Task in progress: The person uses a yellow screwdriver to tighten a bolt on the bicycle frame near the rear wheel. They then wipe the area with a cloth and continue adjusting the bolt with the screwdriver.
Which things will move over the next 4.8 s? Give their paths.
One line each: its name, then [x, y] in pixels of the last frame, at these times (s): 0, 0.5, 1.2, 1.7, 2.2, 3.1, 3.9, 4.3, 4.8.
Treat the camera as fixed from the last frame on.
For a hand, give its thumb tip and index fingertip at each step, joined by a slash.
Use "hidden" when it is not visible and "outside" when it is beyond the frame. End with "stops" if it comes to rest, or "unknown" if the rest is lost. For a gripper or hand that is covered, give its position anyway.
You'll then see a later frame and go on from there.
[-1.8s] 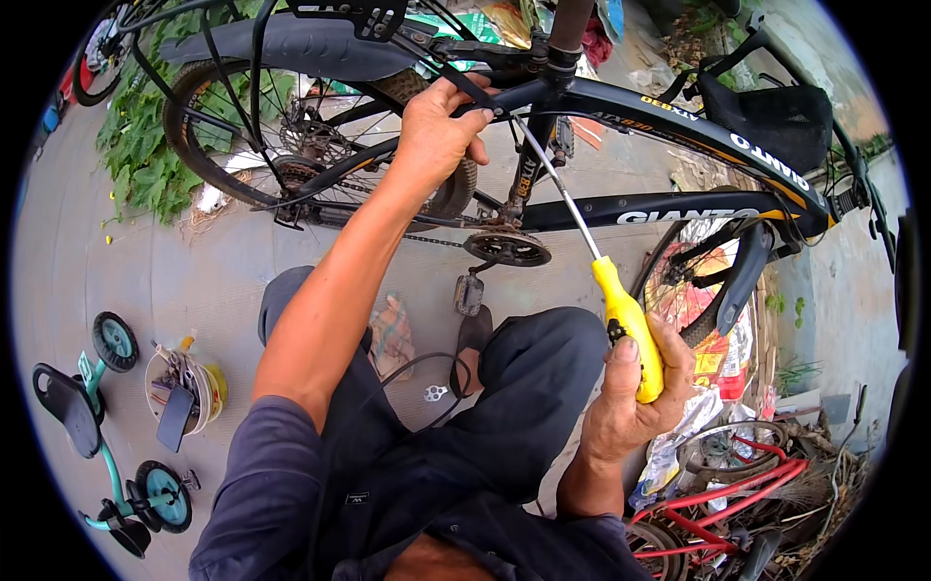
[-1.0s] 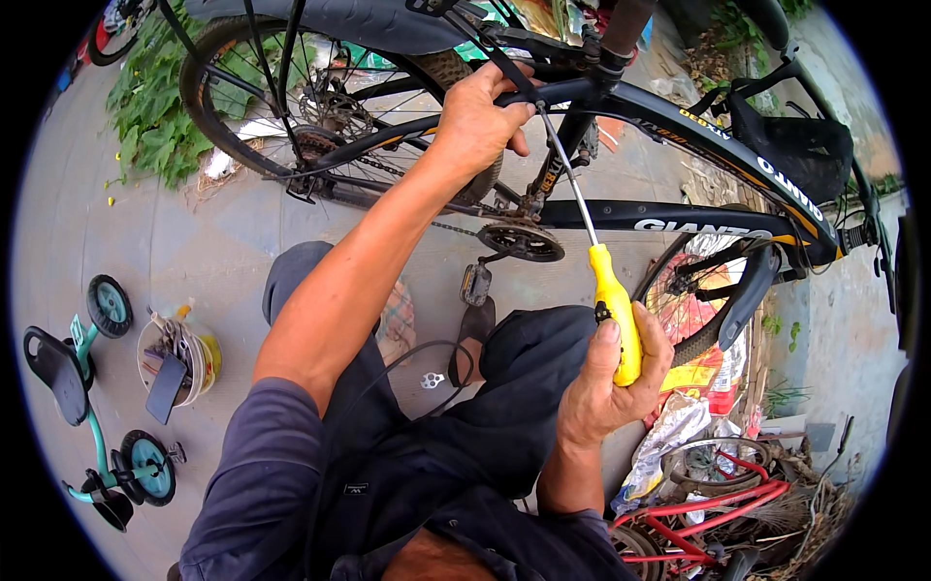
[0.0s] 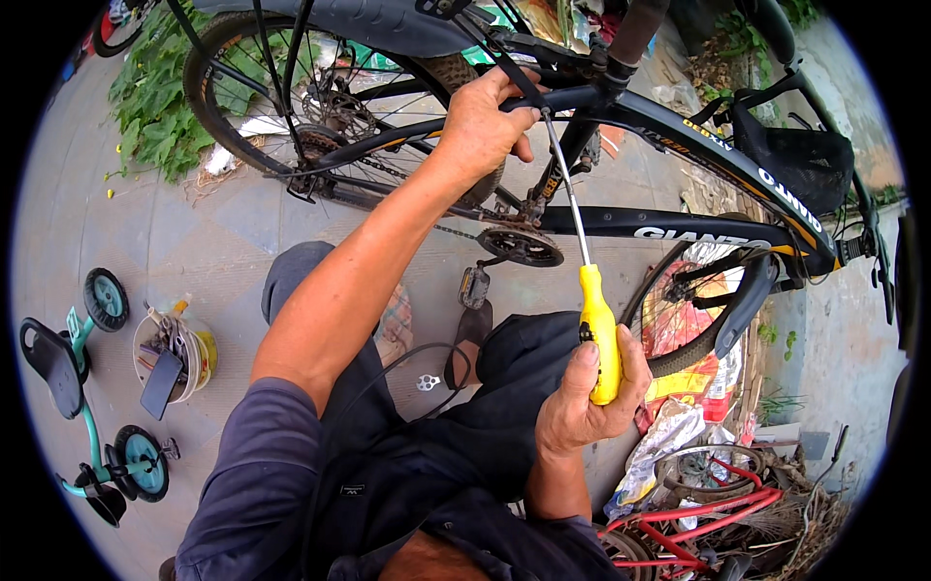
yellow-handled screwdriver: [592, 290] [591, 282] [554, 282] [550, 280] [553, 279] [566, 273] [560, 272] [562, 273] [571, 269]
left hand: [538, 116]/[535, 84] [535, 119]/[535, 87] [539, 117]/[537, 88] [538, 115]/[537, 87] [536, 112]/[539, 87] [565, 172]/[567, 209] stops
right hand: [579, 347]/[625, 334] [577, 337]/[620, 324] [523, 337]/[575, 309] [532, 333]/[561, 295] [583, 322]/[523, 285] [557, 361]/[585, 309] [546, 341]/[559, 302] [592, 336]/[521, 300] [600, 336]/[528, 301]

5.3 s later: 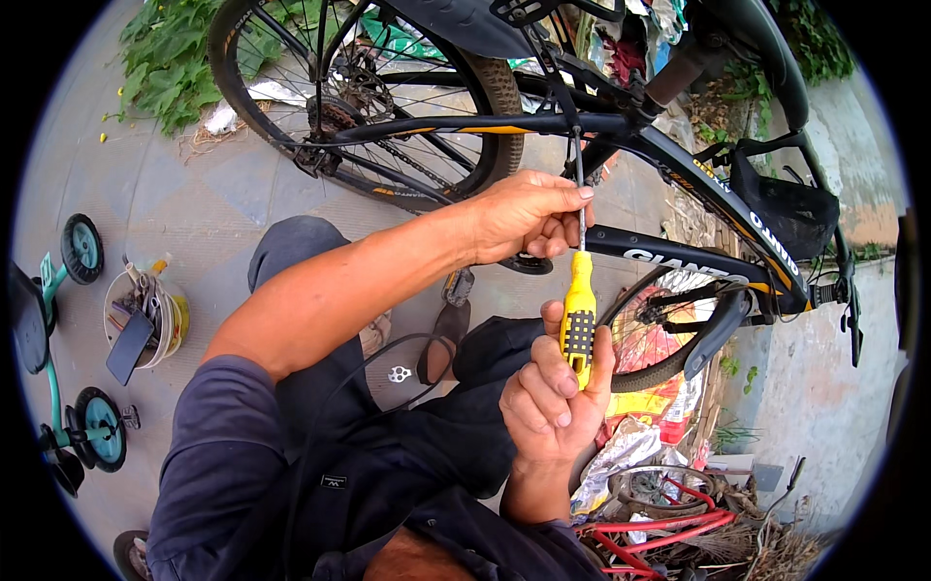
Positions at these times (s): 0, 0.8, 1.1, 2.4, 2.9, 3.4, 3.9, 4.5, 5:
yellow-handled screwdriver: [582, 276] [568, 277] [572, 275] [578, 278] [577, 277] [586, 278] [601, 273] [595, 270] [589, 275]
left hand: [589, 188]/[586, 222] [585, 193]/[578, 228] [586, 193]/[579, 227] [589, 206]/[580, 239] [590, 205]/[579, 241] [598, 219]/[591, 255] [600, 217]/[596, 251] [606, 214]/[598, 250] [541, 124]/[539, 100]
right hand: [600, 330]/[549, 299] [588, 325]/[532, 298] [590, 324]/[538, 298] [588, 325]/[541, 300] [587, 324]/[539, 302] [611, 317]/[559, 304] [629, 329]/[595, 289] [569, 330]/[635, 295] [564, 322]/[614, 293]

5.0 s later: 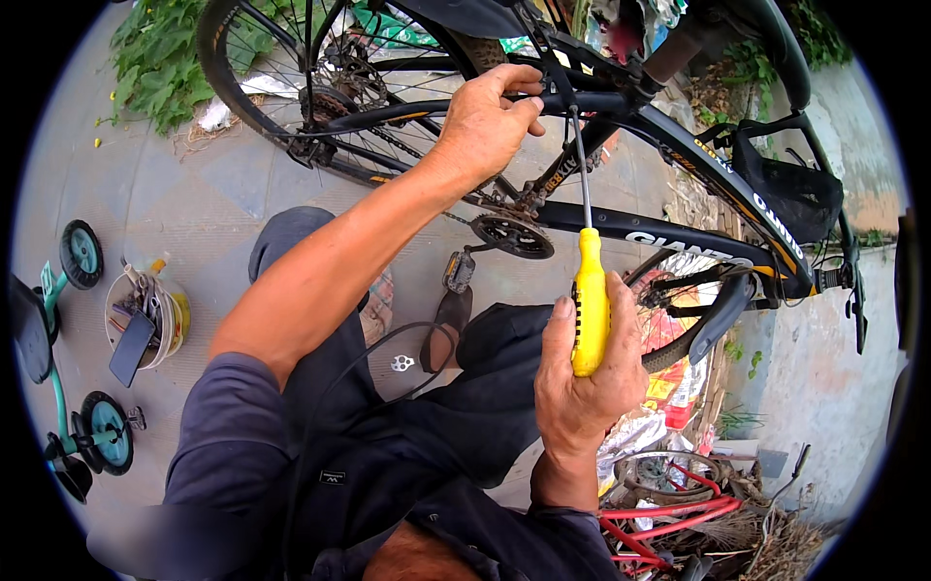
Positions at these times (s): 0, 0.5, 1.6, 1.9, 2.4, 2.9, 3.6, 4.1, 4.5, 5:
yellow-handled screwdriver: [589, 256] [597, 262] [399, 318] stops
dirty patterned cloth: [377, 305] [377, 305] [377, 305] [402, 245] [526, 230] [701, 174] [699, 119] [727, 133] [757, 207] [730, 264]
left hand: [538, 105]/[536, 81] [553, 122]/[558, 76] [559, 114]/[571, 95] [559, 118]/[566, 88] [550, 112]/[563, 87] [545, 109]/[553, 83] [549, 114]/[560, 88] [548, 111]/[557, 88] [546, 106]/[558, 88] [538, 104]/[547, 83]
right hand: [566, 306]/[617, 276] [576, 308]/[626, 282] [371, 315]/[383, 312] [358, 324]/[367, 309] [492, 265]/[478, 249] [723, 201]/[738, 198] [729, 113]/[727, 111] [815, 194]/[813, 182] [859, 330]/[862, 312] [835, 236]/[836, 220]

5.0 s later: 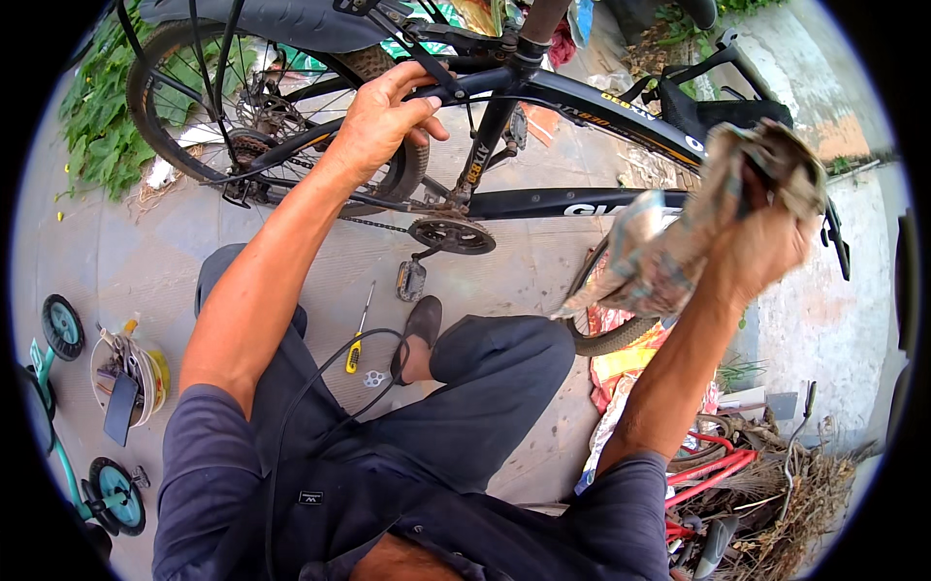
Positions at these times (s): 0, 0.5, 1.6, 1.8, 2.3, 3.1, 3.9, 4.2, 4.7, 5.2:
dirty patterned cloth: [691, 225] [590, 163] [504, 189] [498, 187] [505, 190] [511, 190] [507, 188] [505, 183] [500, 192] [493, 190]
left hand: [439, 102]/[448, 79] [448, 103]/[459, 81] [450, 104]/[461, 82] [455, 105]/[466, 83] stops
right hand: [791, 167]/[789, 149] [731, 79]/[729, 76] [559, 84]/[572, 75] [577, 80]/[592, 64] [562, 84]/[566, 73] [566, 80]/[565, 74] [606, 86]/[611, 76] [560, 86]/[567, 74] [559, 85]/[567, 75] [570, 69]/[583, 58]

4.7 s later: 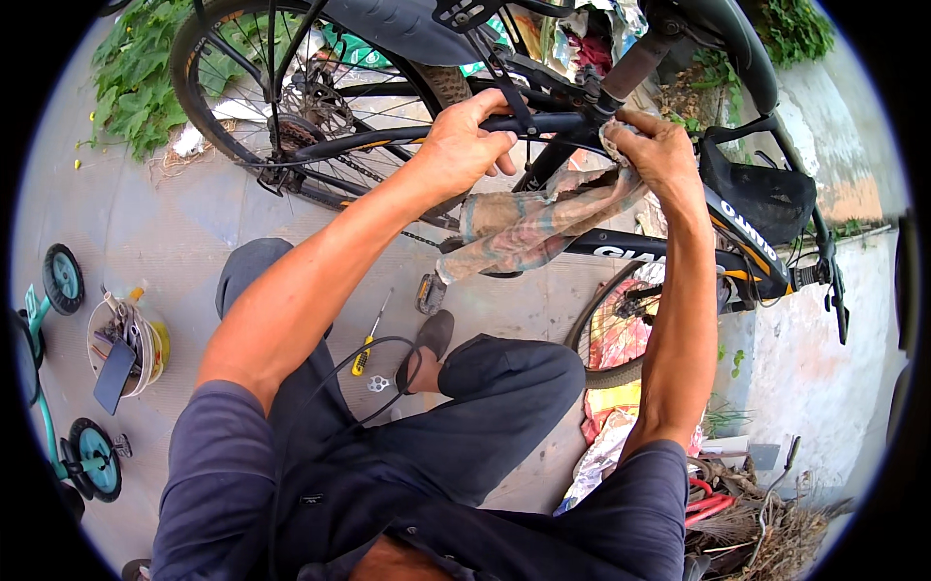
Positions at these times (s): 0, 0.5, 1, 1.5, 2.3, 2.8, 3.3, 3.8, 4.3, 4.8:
right hand: [612, 129]/[617, 118] [622, 114]/[634, 104] [622, 140]/[629, 126] [610, 137]/[614, 127] [616, 137]/[618, 124] [636, 129]/[637, 122] [616, 126]/[614, 119] [611, 131]/[616, 119] [611, 129]/[610, 117] [616, 124]/[607, 120]

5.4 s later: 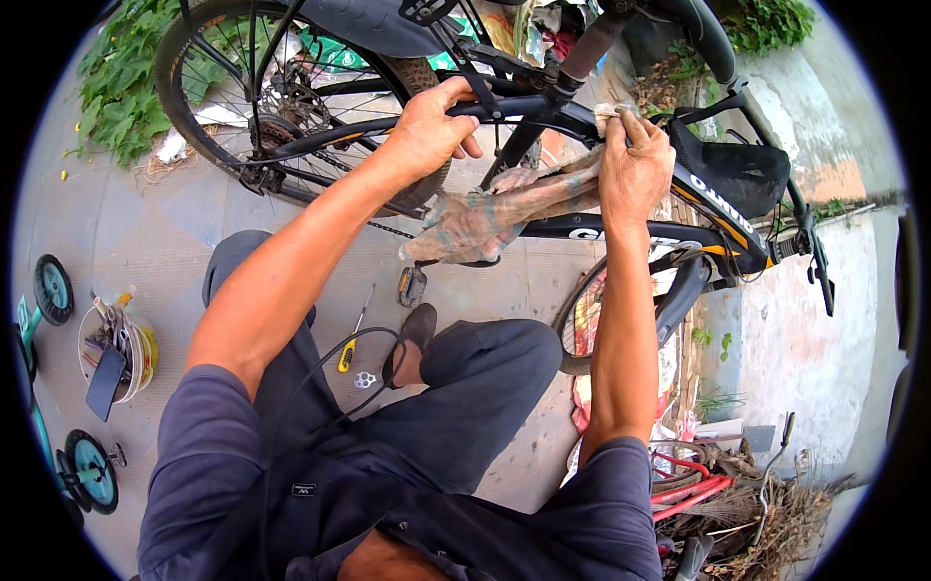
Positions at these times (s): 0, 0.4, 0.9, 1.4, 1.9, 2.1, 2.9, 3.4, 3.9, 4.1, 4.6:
dirty patterned cloth: [502, 212] [497, 209] [506, 213] [468, 193] [454, 202] [464, 202] [478, 187] [476, 195] stops
left hand: [474, 123]/[487, 97] [475, 121]/[487, 94] [478, 123]/[489, 97] [476, 123]/[486, 97] [476, 124]/[486, 97] [467, 125]/[464, 95] [481, 118]/[489, 95] [494, 113]/[530, 101] [495, 112]/[522, 100] [493, 103]/[515, 90] [489, 113]/[488, 92]
right hand: [616, 119]/[625, 110] [592, 109]/[604, 101] [596, 157]/[601, 154] [558, 120]/[556, 127] [521, 134]/[515, 142] [517, 148]/[513, 157] [535, 160]/[527, 158] [552, 163]/[546, 161] [549, 161]/[541, 161] [541, 162]/[534, 164] [478, 162]/[490, 138]

